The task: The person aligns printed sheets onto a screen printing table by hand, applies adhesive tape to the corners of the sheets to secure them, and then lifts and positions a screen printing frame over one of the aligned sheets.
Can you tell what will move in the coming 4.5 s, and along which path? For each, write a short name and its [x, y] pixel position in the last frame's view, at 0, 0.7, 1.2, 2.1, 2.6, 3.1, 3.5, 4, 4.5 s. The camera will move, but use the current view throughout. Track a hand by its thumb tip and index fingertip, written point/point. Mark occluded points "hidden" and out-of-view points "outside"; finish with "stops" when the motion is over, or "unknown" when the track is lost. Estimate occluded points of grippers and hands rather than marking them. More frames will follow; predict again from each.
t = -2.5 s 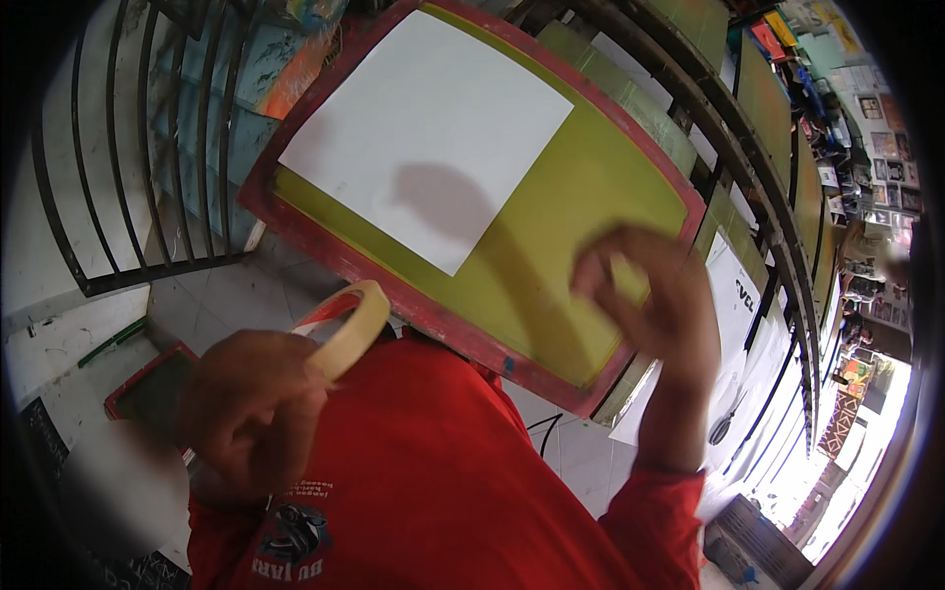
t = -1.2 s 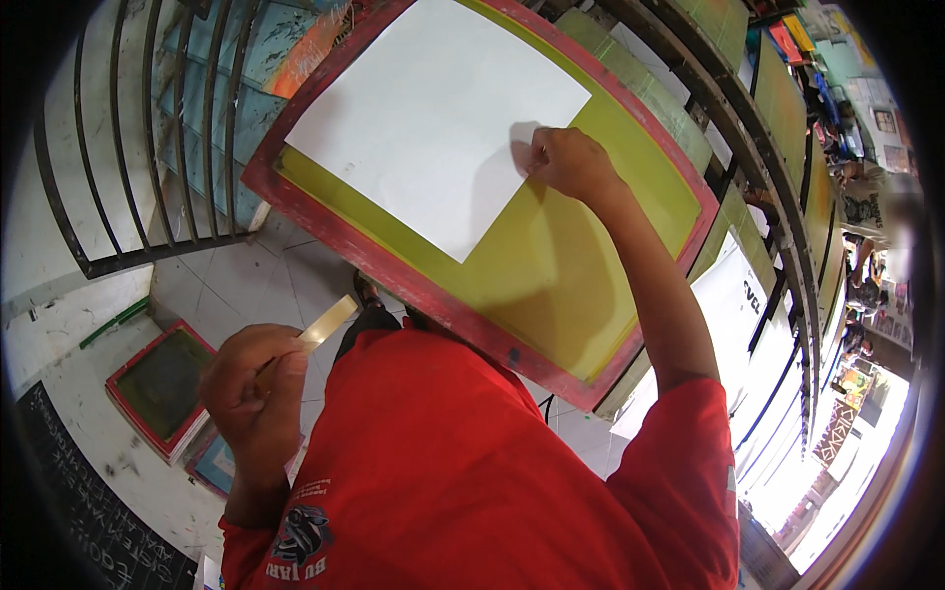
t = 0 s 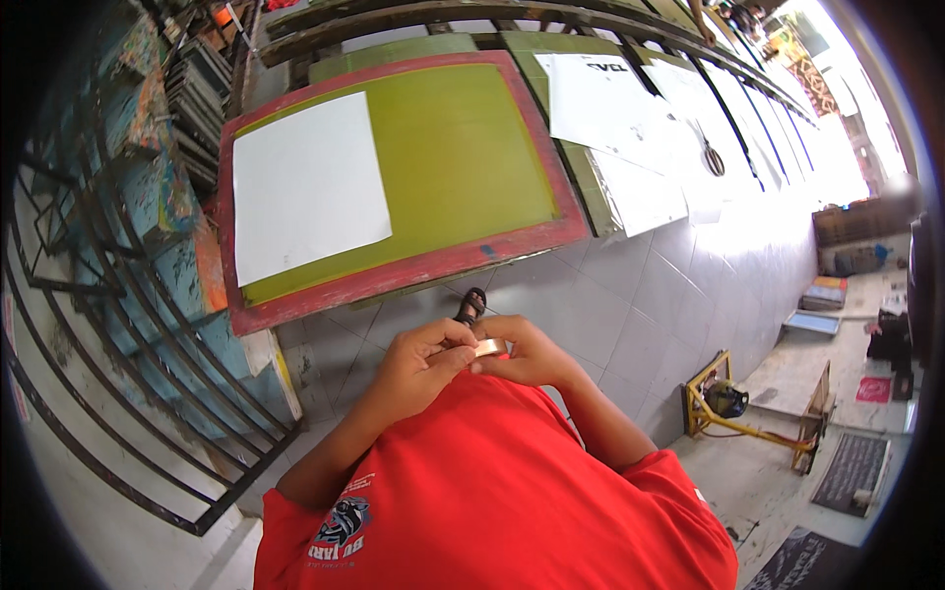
roll of clear yellowish tape: [484, 350] [624, 232] [634, 192] stops
red screen printing frame with attached paper: [391, 177] [391, 177] [391, 177] [391, 177] [382, 166] [321, 188] [207, 179] [243, 167] [270, 137]
left hand: [468, 354]/[471, 350] [596, 244]/[594, 198] [509, 253]/[486, 223] [233, 311]/[214, 307] [235, 259]/[247, 274] [196, 309]/[217, 312] [218, 342]/[229, 348] [259, 441]/[269, 444] [232, 409]/[244, 418]
right hand: [472, 366]/[469, 352] [636, 241]/[628, 233] [631, 214]/[633, 202] [595, 204]/[603, 185] [574, 180]/[573, 195] [534, 152]/[526, 162] [228, 137]/[249, 136] [245, 164]/[264, 156] [272, 140]/[285, 136]

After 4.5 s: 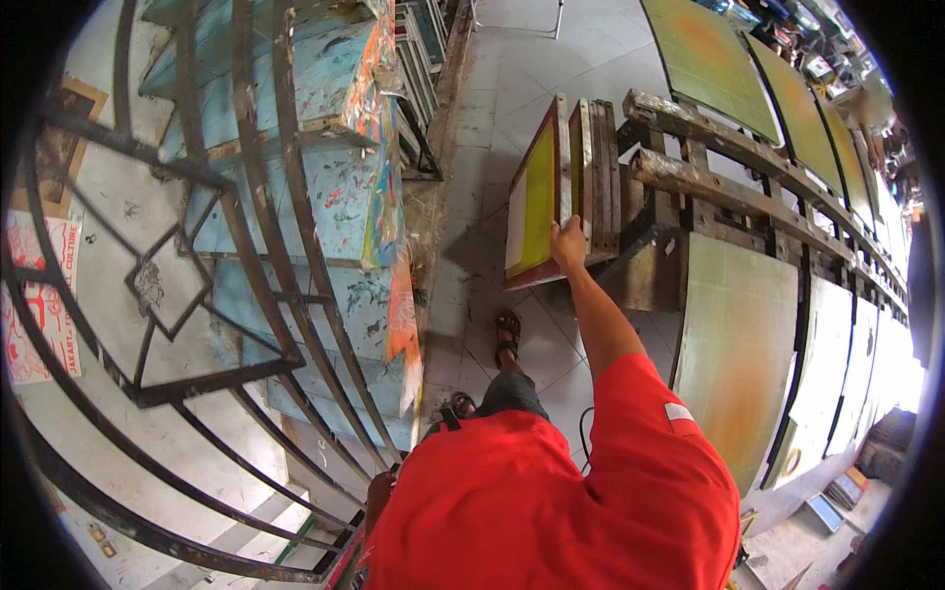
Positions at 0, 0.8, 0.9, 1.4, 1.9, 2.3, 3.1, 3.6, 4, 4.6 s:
red screen printing frame with attached paper: [537, 199] [548, 185] [548, 184] [551, 184] [552, 199] [552, 199] hidden hidden hidden hidden
left hand: [387, 471]/[393, 476] [392, 448]/[396, 456] [391, 449]/[396, 457] [387, 444]/[392, 452] [388, 414]/[390, 419] [416, 422]/[415, 421] [789, 384]/[782, 370] [782, 384]/[777, 360] [773, 388]/[770, 368] [773, 391]/[774, 371]
right hand: [553, 222]/[568, 224] [556, 222]/[569, 224] [557, 222]/[568, 222] [561, 227]/[576, 204] [510, 360]/[528, 338] [631, 525]/[641, 513] [728, 546]/[729, 540] [809, 437]/[809, 435] [804, 426]/[801, 422] [802, 425]/[800, 422]

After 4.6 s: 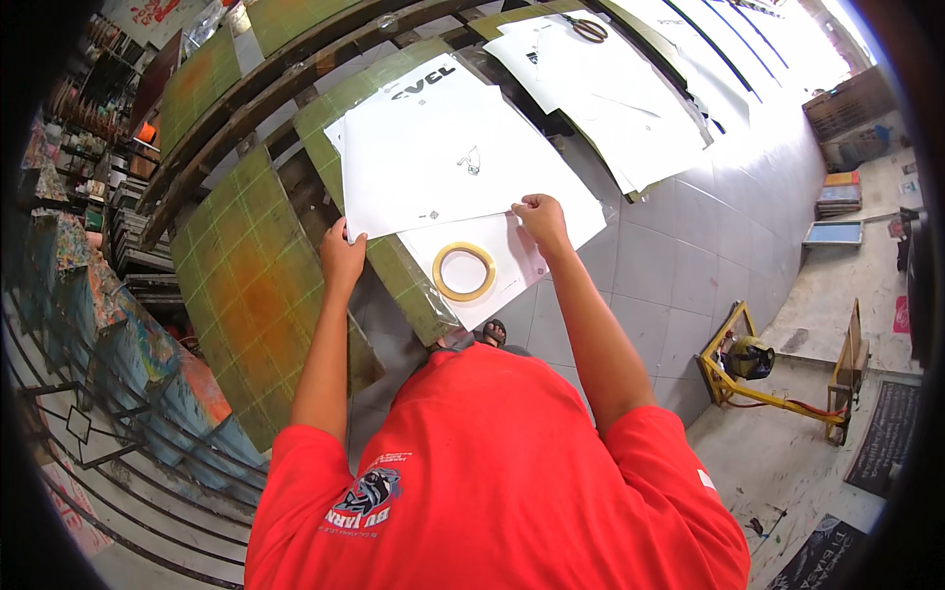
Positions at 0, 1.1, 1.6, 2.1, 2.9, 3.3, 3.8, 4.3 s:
white sheet with small printed drawing: [428, 164] [427, 162] [422, 165] [420, 162] [331, 187] [251, 333] [285, 353] [291, 357]
left hand: [363, 234]/[346, 220] [375, 232]/[351, 219] [369, 236]/[354, 221] [361, 219]/[332, 206] [246, 269]/[246, 250] [241, 413]/[227, 398] [277, 419]/[254, 402] [285, 426]/[261, 410]
right hand: [513, 207]/[523, 205] [501, 183]/[517, 177] [501, 193]/[516, 176] [498, 194]/[516, 177] [468, 233]/[473, 215] [351, 344]/[353, 341] [373, 359]/[380, 362] [382, 364]/[397, 365]

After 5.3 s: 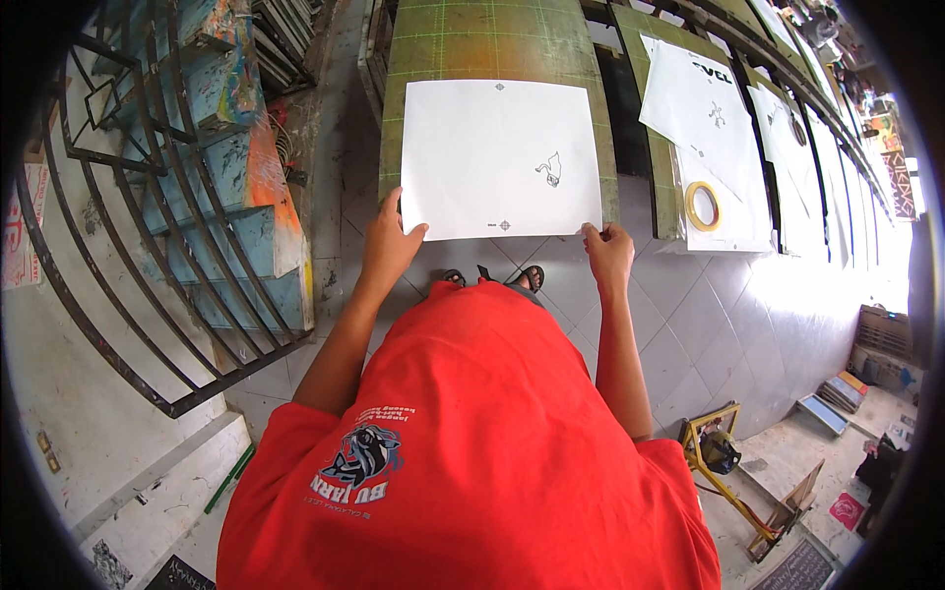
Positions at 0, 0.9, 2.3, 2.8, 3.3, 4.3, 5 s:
roll of clear yellowish tape: [701, 206] [701, 206] [701, 206] [695, 201] [694, 161] [666, 215] [560, 291]
left hand: [424, 226]/[398, 190] [424, 229]/[405, 196] [651, 217]/[664, 191] [694, 228]/[692, 217] [687, 144]/[686, 146] [658, 191]/[657, 192] [568, 291]/[559, 270]
right hand: [587, 227]/[593, 238] [587, 227]/[594, 238] [716, 259]/[723, 251] [709, 257]/[714, 247] [719, 232]/[719, 220] [679, 240]/[682, 233] [593, 269]/[591, 269]

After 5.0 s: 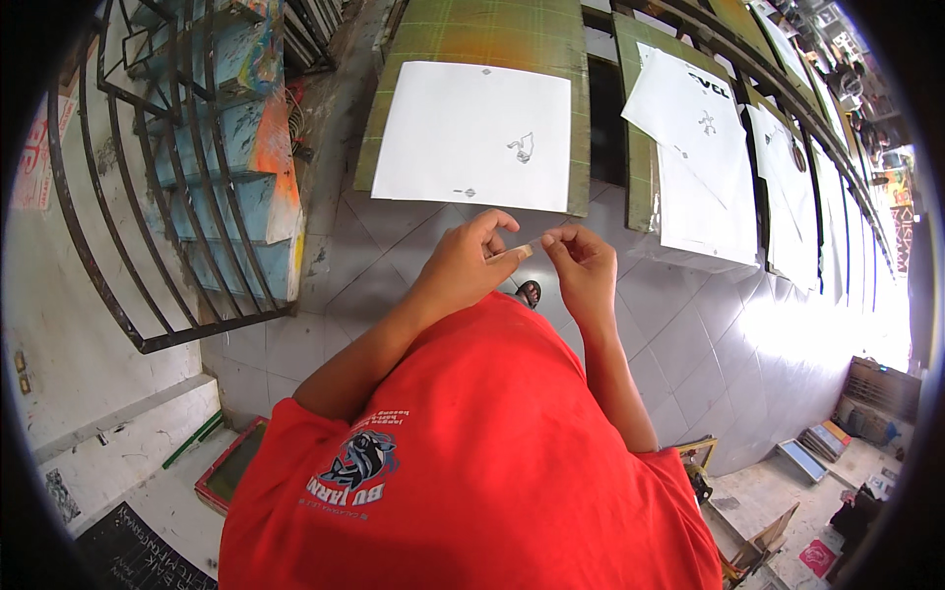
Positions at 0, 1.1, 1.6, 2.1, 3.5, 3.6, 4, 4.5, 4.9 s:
roll of clear yellowish tape: [509, 254] [420, 453] [719, 422] [687, 199] [666, 196] stops
small strip of clear tape: [536, 245] hidden hidden [723, 331] [663, 277] [661, 276] [647, 238] [563, 186] [531, 194]
left hand: [518, 255]/[512, 235] outside [621, 561]/[667, 554] [692, 234]/[705, 219] [653, 270]/[645, 287] [651, 269]/[642, 284] [630, 227]/[621, 243] [554, 174]/[553, 183] [524, 187]/[520, 194]
right hand: [547, 237]/[546, 239] outside outside [718, 336]/[735, 338] [667, 314]/[674, 292] [664, 313]/[670, 289] [630, 274]/[661, 235] [587, 207]/[570, 191] [549, 196]/[541, 197]

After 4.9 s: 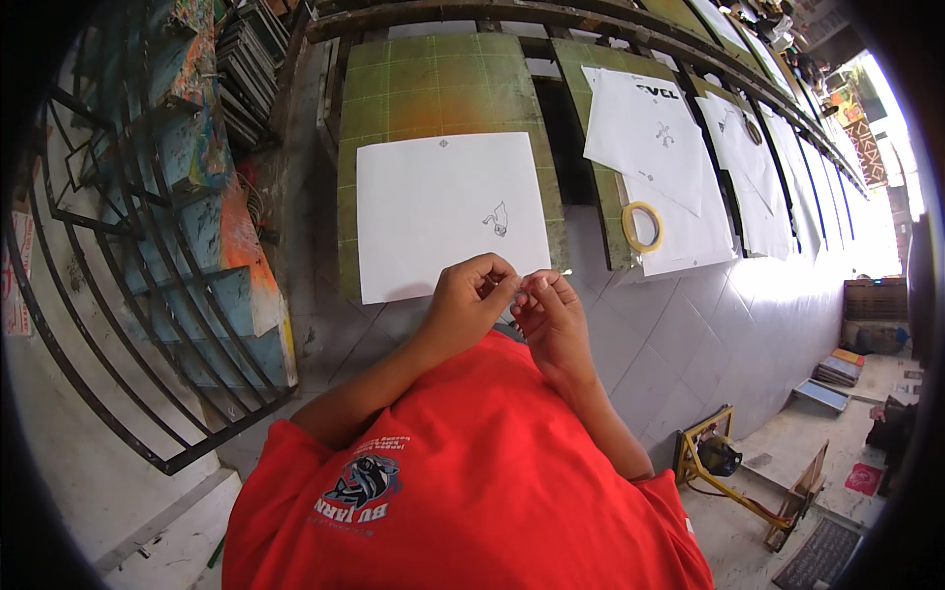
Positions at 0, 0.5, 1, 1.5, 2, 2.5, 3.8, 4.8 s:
small strip of clear tape: [523, 283] [507, 277] [561, 245] [548, 233] [548, 238] [541, 235] [538, 201] [540, 195]
left hand: [516, 278]/[513, 285] [494, 275]/[500, 268] [495, 258]/[488, 217] [503, 267]/[482, 208] [507, 278]/[487, 208] [504, 297]/[496, 205] [476, 262]/[473, 234] [483, 272]/[483, 230]
right hand: [540, 280]/[532, 282] [526, 268]/[519, 271] [584, 230]/[567, 232] [580, 208]/[558, 221] [577, 217]/[556, 231] [577, 210]/[543, 230] [558, 187]/[549, 192] [552, 188]/[541, 193]

